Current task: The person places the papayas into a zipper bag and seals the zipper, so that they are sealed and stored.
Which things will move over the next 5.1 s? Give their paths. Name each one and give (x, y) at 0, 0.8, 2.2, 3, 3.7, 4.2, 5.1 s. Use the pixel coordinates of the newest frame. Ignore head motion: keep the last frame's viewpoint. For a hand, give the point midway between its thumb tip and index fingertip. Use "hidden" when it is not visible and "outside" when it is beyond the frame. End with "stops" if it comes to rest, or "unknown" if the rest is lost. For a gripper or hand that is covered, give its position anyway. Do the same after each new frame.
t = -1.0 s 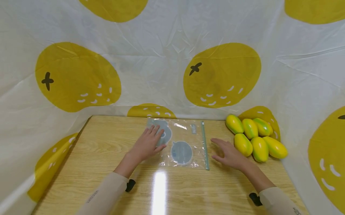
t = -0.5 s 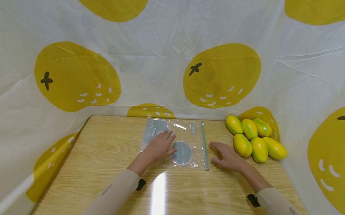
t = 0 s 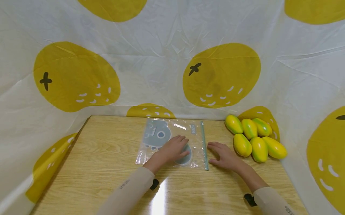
left hand: (193, 147) (198, 154) (205, 147) (204, 148) (202, 149) stops

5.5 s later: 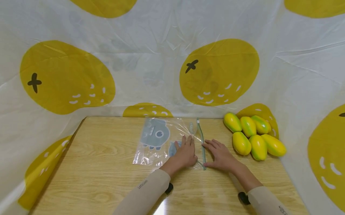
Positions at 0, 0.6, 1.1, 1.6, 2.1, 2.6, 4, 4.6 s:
left hand: (198, 148) (200, 149) (202, 151) stops
right hand: (206, 155) (206, 151) stops

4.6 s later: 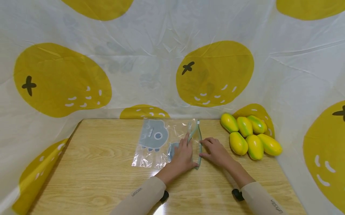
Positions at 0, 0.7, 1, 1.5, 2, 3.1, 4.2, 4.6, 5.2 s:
yellow-green papaya: (239, 143) (239, 143) (236, 141) (235, 142) (231, 143) (208, 141) (197, 138) (191, 135) (185, 134)
right hand: (204, 149) (229, 137) (236, 140) (236, 142) (232, 142) (212, 141) (202, 138) (200, 137) (196, 135)

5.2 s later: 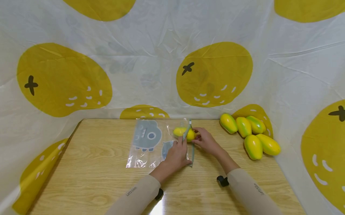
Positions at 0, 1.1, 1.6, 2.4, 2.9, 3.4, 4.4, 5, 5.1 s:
yellow-green papaya: (184, 134) (173, 130) stops
yellow-green papaya: (253, 148) (253, 148) (253, 148) (253, 146) (249, 148) (245, 146) (211, 135) (196, 134) (196, 134)
right hand: (196, 135) (194, 133) (225, 133) (257, 145) (255, 148) (251, 146) (217, 134) (202, 134) (201, 133)

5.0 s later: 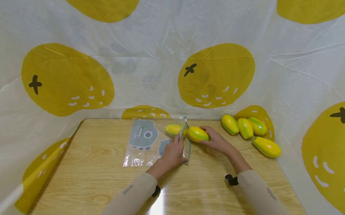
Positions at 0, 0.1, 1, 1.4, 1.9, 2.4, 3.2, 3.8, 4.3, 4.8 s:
clear zipper bag with blue cartoon print: (158, 142) (158, 141) (159, 142) (158, 143) (158, 143) (157, 144) (152, 141) stops
yellow-green papaya: (198, 134) (197, 134) (187, 133) (183, 132) (177, 132) (174, 132) (170, 131) stops
left hand: (189, 149) (189, 149) (190, 150) (190, 149) (190, 149) (189, 149) (181, 147) stops
right hand: (203, 134) (203, 134) (195, 134) (194, 133) (189, 133) (188, 133) (212, 135) (253, 137) (267, 142) (271, 148)

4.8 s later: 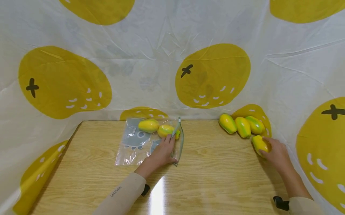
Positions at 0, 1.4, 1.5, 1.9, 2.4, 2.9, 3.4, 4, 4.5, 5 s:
yellow-green papaya: (261, 146) (241, 135) (236, 134) (219, 129) (199, 133) (190, 135) (186, 135) (181, 133) (177, 132) (177, 132)
right hand: (267, 146) (247, 136) (242, 135) (225, 130) (205, 133) (195, 135) (192, 135) (188, 134) stops

